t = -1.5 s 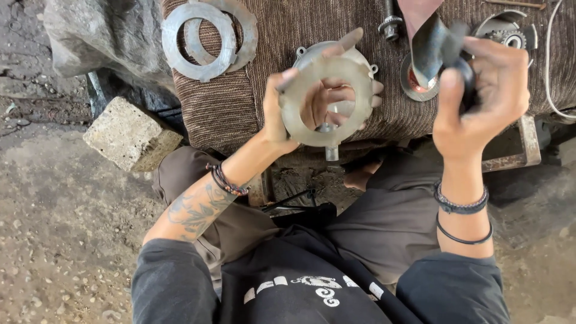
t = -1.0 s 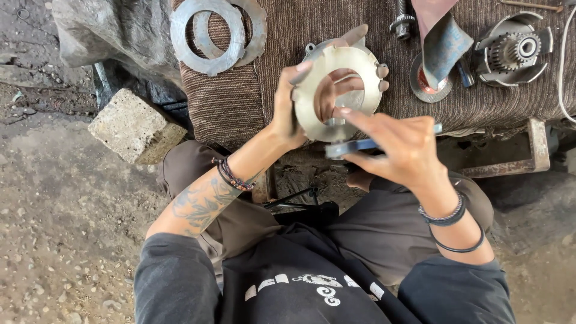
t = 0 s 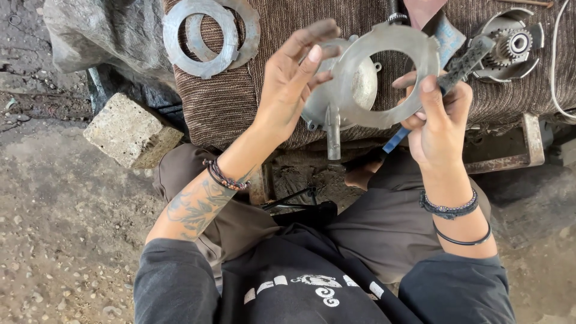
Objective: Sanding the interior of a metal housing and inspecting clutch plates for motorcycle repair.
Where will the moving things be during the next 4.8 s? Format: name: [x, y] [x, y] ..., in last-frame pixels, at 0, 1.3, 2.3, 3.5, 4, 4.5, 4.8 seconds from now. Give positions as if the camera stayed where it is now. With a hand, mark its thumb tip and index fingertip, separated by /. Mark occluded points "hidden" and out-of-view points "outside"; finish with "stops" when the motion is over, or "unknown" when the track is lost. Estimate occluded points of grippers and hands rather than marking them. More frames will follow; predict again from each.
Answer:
steel clutch plate: [383, 76] [317, 55] [355, 81] [469, 7] outside outside outside
blue-handled wire brush: [441, 90] [373, 110] [412, 96] [481, 66] [494, 46] [539, 35] [479, 47]
left hand: [322, 54]/[332, 30] [291, 37]/[307, 45] [328, 60]/[342, 69] unknown
right hand: [428, 81]/[440, 101] [370, 96]/[373, 96] [394, 90]/[398, 96] [473, 44]/[478, 54] [481, 29]/[483, 38] [533, 9]/[524, 13] [475, 19]/[460, 25]

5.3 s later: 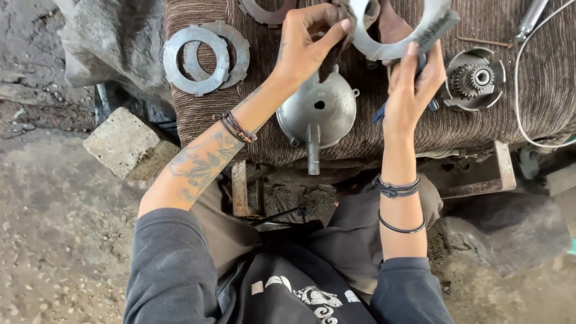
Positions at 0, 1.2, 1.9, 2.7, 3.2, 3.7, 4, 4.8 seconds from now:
steel clutch plate: [397, 18] [383, 25] [387, 29] [419, 23] [468, 16] [474, 33] [481, 33] [461, 37]
blue-handled wire brush: [418, 61] [413, 55] [418, 58] [435, 63] [464, 72] [476, 86] [475, 92] [467, 91]
brown rag: [344, 29] [330, 37] [328, 38] [342, 38] hidden hidden hidden hidden
left hand: [352, 22]/[346, 34] [332, 20]/[314, 17] [343, 43]/[338, 28] [324, 16]/[317, 24] unknown
right hand: [412, 43]/[408, 37] [405, 37]/[402, 31] [409, 40]/[403, 39] [433, 45]/[425, 40] [468, 55]/[480, 41] [476, 72]/[501, 50] [478, 71]/[499, 52] [467, 72]/[454, 75]

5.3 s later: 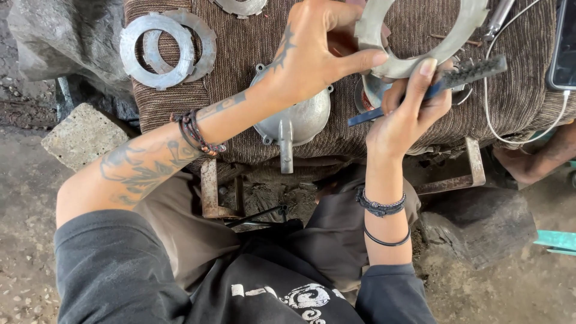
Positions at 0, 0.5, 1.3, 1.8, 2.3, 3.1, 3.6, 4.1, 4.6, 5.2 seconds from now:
steel clutch plate: [421, 27] [352, 51] [290, 129] [279, 119] [286, 123] [270, 135] [284, 133] [267, 120] [255, 114] [255, 112]
blue-handled wire brush: [432, 88] [402, 87] [346, 110] [323, 102] [309, 148] [310, 131] [326, 120] [318, 139] [305, 161] [298, 161]
left hand: [392, 56]/[380, 50] [354, 17]/outside [247, 153]/[309, 96] [256, 158]/[300, 82] [268, 165]/[301, 95] [255, 181]/[300, 104] [266, 168]/[305, 98] [239, 144]/[281, 84] [228, 149]/[270, 74] [257, 162]/[264, 70]
right hand: [431, 64]/[413, 90] [383, 73]/[370, 93] [321, 103]/[330, 131] [324, 108]/[326, 96] [302, 144]/[308, 145] [307, 130]/[311, 130] [320, 122]/[324, 110] [313, 138]/[313, 132] [297, 158]/[300, 155] [294, 164]/[297, 158]

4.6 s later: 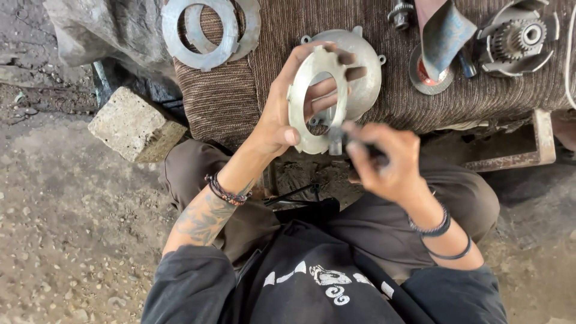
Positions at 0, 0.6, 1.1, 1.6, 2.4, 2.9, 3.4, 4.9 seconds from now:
steel clutch plate: [319, 100] [317, 96] [320, 102] [302, 85] [381, 92] [340, 117] [330, 109] [337, 102]
blue-handled wire brush: [360, 146] [351, 145] [372, 124] [390, 130] [408, 130] [387, 130] [371, 143] [367, 157]
left hand: [295, 140]/[331, 52] [320, 151]/[327, 49] [295, 145]/[337, 55] [250, 103]/[321, 31] [347, 145]/[365, 86] [317, 173]/[339, 59] [322, 164]/[336, 51] [326, 155]/[344, 46]
right hand: [351, 142]/[354, 139] [348, 148]/[350, 142] [365, 124]/[367, 118] [372, 127]/[388, 107] [410, 102]/[394, 111] [390, 111]/[369, 95] [366, 140]/[370, 141] [364, 153]/[371, 157]

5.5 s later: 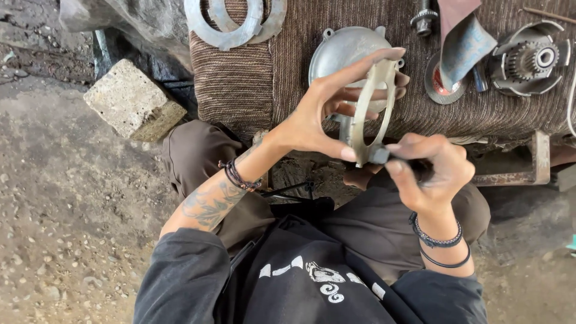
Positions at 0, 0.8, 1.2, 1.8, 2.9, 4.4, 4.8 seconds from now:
steel clutch plate: [374, 111] [380, 132] [376, 112] [356, 104] [373, 112] [376, 130] [369, 133]
blue-handled wire brush: [398, 162] [396, 162] [387, 161] [390, 143] [408, 121] [417, 122] [413, 124]
left hand: [357, 160]/[392, 56] [364, 173]/[407, 86] [363, 163]/[397, 69] [328, 145]/[383, 49] [344, 156]/[398, 55] [349, 162]/[411, 80] [347, 161]/[403, 86]
right hand: [392, 159]/[399, 152] [383, 153]/[396, 155] [382, 154]/[393, 161] [385, 140]/[390, 141] [407, 119]/[410, 114] [414, 118]/[421, 122] [410, 119]/[419, 122]

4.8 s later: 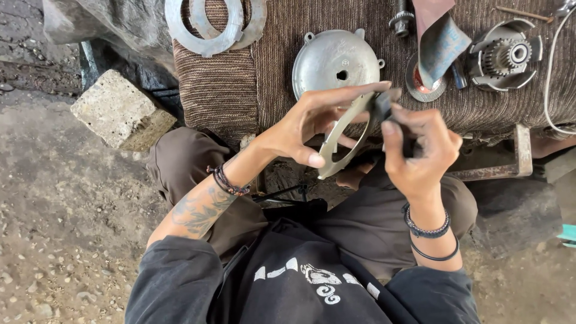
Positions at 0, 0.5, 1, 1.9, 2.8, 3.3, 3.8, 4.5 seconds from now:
steel clutch plate: [348, 134] [352, 143] [355, 138] [336, 122] hidden hidden hidden [137, 52]
blue-handled wire brush: [393, 123] [391, 130] [383, 131] [452, 102] [440, 103] [400, 76] [338, 68] outside
steel clutch plate: [204, 18] [204, 18] [204, 18] [204, 18] hidden hidden hidden [166, 57]
steel clutch plate: [229, 14] [229, 14] [229, 14] [229, 14] [229, 14] hidden hidden [140, 73]
left hand: [328, 163]/[379, 88] [340, 168]/[384, 107] [346, 165]/[382, 96] [298, 115]/[385, 83] unknown
right hand: [390, 119]/[400, 121] [384, 129]/[394, 126] [380, 133]/[389, 129] [442, 95]/[464, 84] [426, 101]/[455, 80] [388, 76]/[411, 55] [308, 75]/[329, 54] [248, 17]/[260, 2]

